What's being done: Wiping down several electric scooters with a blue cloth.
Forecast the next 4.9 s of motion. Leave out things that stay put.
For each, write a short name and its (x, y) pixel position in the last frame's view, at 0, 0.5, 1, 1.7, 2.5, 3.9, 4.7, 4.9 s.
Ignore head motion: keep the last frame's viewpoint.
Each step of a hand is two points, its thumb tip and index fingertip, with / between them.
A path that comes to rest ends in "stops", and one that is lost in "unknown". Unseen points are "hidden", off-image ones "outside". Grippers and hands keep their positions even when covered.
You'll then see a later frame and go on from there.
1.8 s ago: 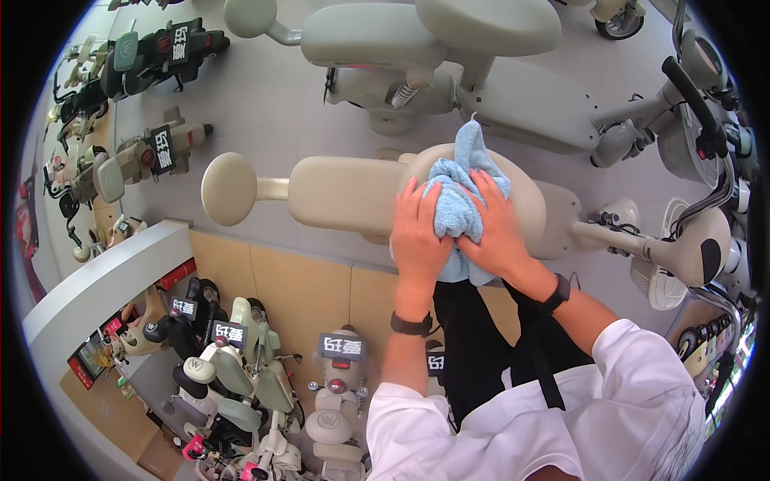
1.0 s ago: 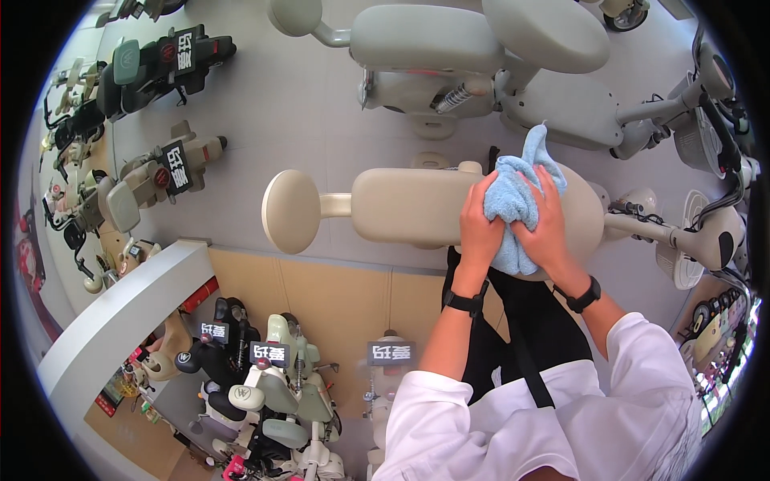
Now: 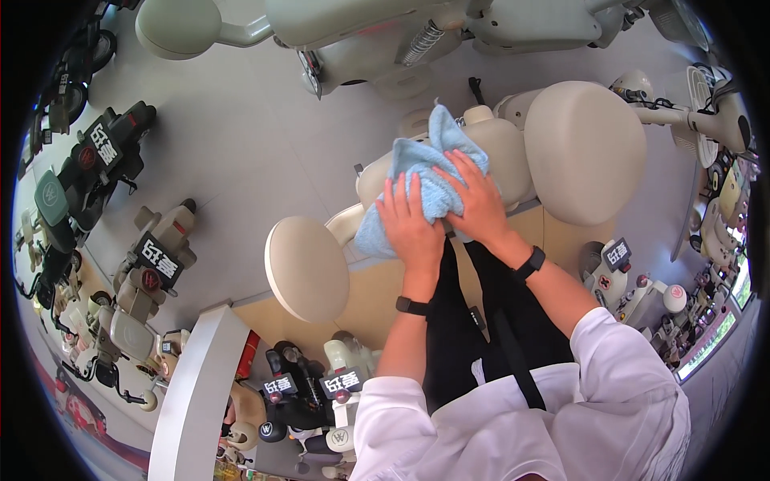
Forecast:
light blue cloth: (427, 180) (463, 165) (429, 195) (294, 279) (325, 292) (219, 379) (120, 340) (132, 321)
left hand: (431, 208)/(417, 175) (454, 181)/(452, 146) (415, 228)/(404, 201) (291, 302)/(260, 281) (327, 312)/(301, 284) (221, 388)/(191, 365) (131, 358)/(117, 351) (136, 333)/(130, 317)
right hand: (446, 209)/(438, 170) (468, 185)/(475, 150) (441, 231)/(431, 194) (314, 326)/(293, 267) (346, 329)/(326, 283) (229, 389)/(219, 362) (147, 351)/(123, 331) (146, 339)/(129, 314)

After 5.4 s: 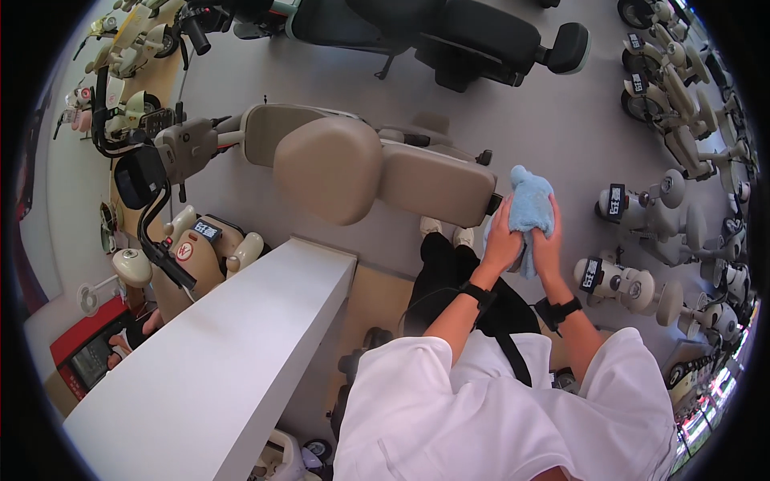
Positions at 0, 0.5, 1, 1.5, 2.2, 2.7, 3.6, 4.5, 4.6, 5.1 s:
light blue cloth: (529, 207) (529, 223) (523, 252) (460, 229) (457, 198) (424, 173) (441, 181) stops
left hand: (516, 224)/(511, 193) (513, 246)/(510, 210) (505, 267)/(511, 236) (436, 233)/(454, 211) (447, 215)/(454, 191) (399, 202)/(386, 172) (420, 191)/(416, 166) (439, 184)/(436, 159) (441, 186)/(436, 161) (440, 186)/(438, 166)
right hand: (534, 225)/(548, 196) (527, 246)/(548, 216) (519, 273)/(538, 248) (455, 264)/(482, 237) (462, 218)/(479, 195) (400, 197)/(405, 169) (431, 202)/(440, 177) (438, 197)/(451, 169) stops

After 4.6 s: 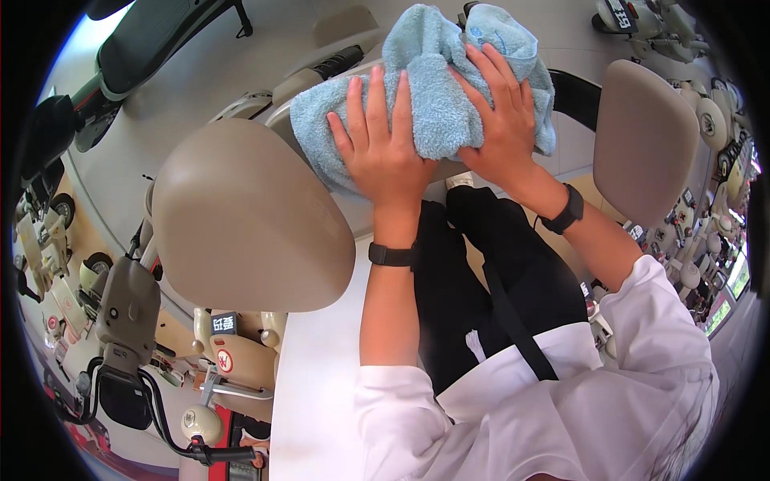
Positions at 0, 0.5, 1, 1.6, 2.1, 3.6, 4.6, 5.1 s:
light blue cloth: (433, 101) (435, 99) (434, 116) (443, 160) (404, 134) (387, 147) (363, 146) (419, 104)
left hand: (440, 110)/(399, 73) (440, 114)/(410, 80) (439, 132)/(405, 90) (427, 169)/(422, 158) (390, 148)/(398, 135) (372, 164)/(367, 146) (357, 165)/(353, 144) (405, 108)/(402, 92)
right hand: (449, 132)/(442, 72) (454, 129)/(451, 71) (461, 125)/(464, 81) (463, 170)/(464, 164) (430, 135)/(416, 136) (401, 147)/(387, 141) (386, 151)/(374, 155) (425, 106)/(422, 95)

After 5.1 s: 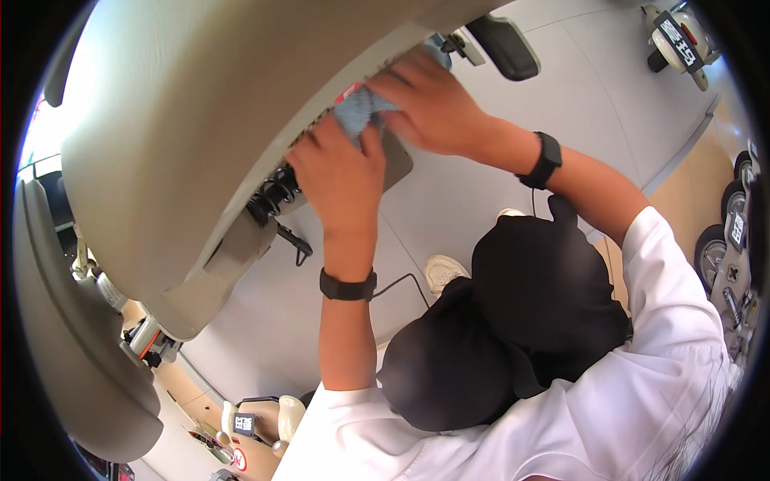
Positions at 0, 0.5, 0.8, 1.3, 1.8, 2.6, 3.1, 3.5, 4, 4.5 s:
light blue cloth: (367, 106) (340, 152) (418, 102) (344, 157) (343, 157) (341, 156) (445, 96) (418, 97) (407, 99) (397, 101)
left hand: (348, 121)/(323, 92) (286, 123)/(270, 113) (361, 72)/(359, 53) (273, 144)/(253, 136) (322, 108)/(305, 101) (282, 126)/(269, 115) (414, 37)/(403, 30) (358, 70)/(345, 68) (302, 104)/(288, 94) (444, 36)/(443, 26)
right hand: (385, 109)/(361, 86) (278, 108)/(267, 88) (397, 68)/(394, 43) (309, 124)/(294, 102) (365, 99)/(357, 78) (310, 131)/(292, 98) (429, 50)/(429, 40) (395, 62)/(400, 53) (320, 113)/(308, 90) (454, 56)/(445, 47)

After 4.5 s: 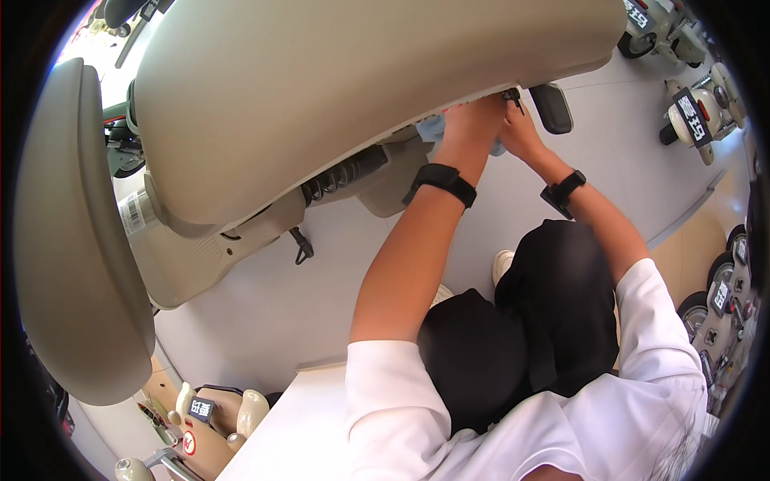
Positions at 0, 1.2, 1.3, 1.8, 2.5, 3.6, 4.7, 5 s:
light blue cloth: (436, 130) (493, 106) (497, 76) (484, 78) (485, 86) outside outside (338, 15)
left hand: (492, 83)/(492, 74) (461, 137)/(482, 108) (480, 112)/(485, 76) (474, 97)/(494, 61) (472, 96)/(491, 74) (286, 97)/outside (308, 57)/outside (350, 95)/outside
right hand: (492, 102)/(485, 92) (501, 133)/(503, 105) (506, 97)/(506, 69) (491, 87)/(479, 73) (492, 98)/(481, 85) (480, 20)/outside (470, 42)/outside (465, 75)/outside

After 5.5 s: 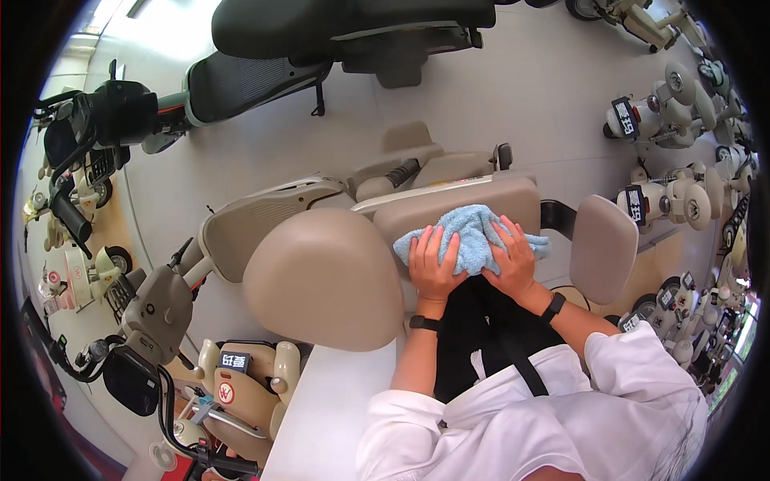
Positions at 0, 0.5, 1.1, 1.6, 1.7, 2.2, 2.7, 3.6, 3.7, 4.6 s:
light blue cloth: (470, 238) (476, 240) (392, 312) (301, 284) (284, 273) (300, 281) (290, 295) (402, 317) (391, 319) (417, 265)
left hand: (465, 255)/(455, 234) (472, 252)/(467, 232) (405, 336)/(369, 339) (308, 302)/(270, 296) (281, 297)/(253, 288) (315, 315)/(285, 311) (293, 318)/(264, 312) (413, 336)/(386, 331) (401, 336)/(367, 340) (430, 297)/(406, 273)
right hand: (483, 262)/(484, 239) (491, 259)/(492, 237) (430, 324)/(409, 306) (330, 302)/(285, 282) (299, 295)/(258, 276) (346, 311)/(305, 297) (330, 319)/(285, 308) (427, 337)/(408, 321) (414, 342)/(390, 330) (459, 287)/(461, 254)

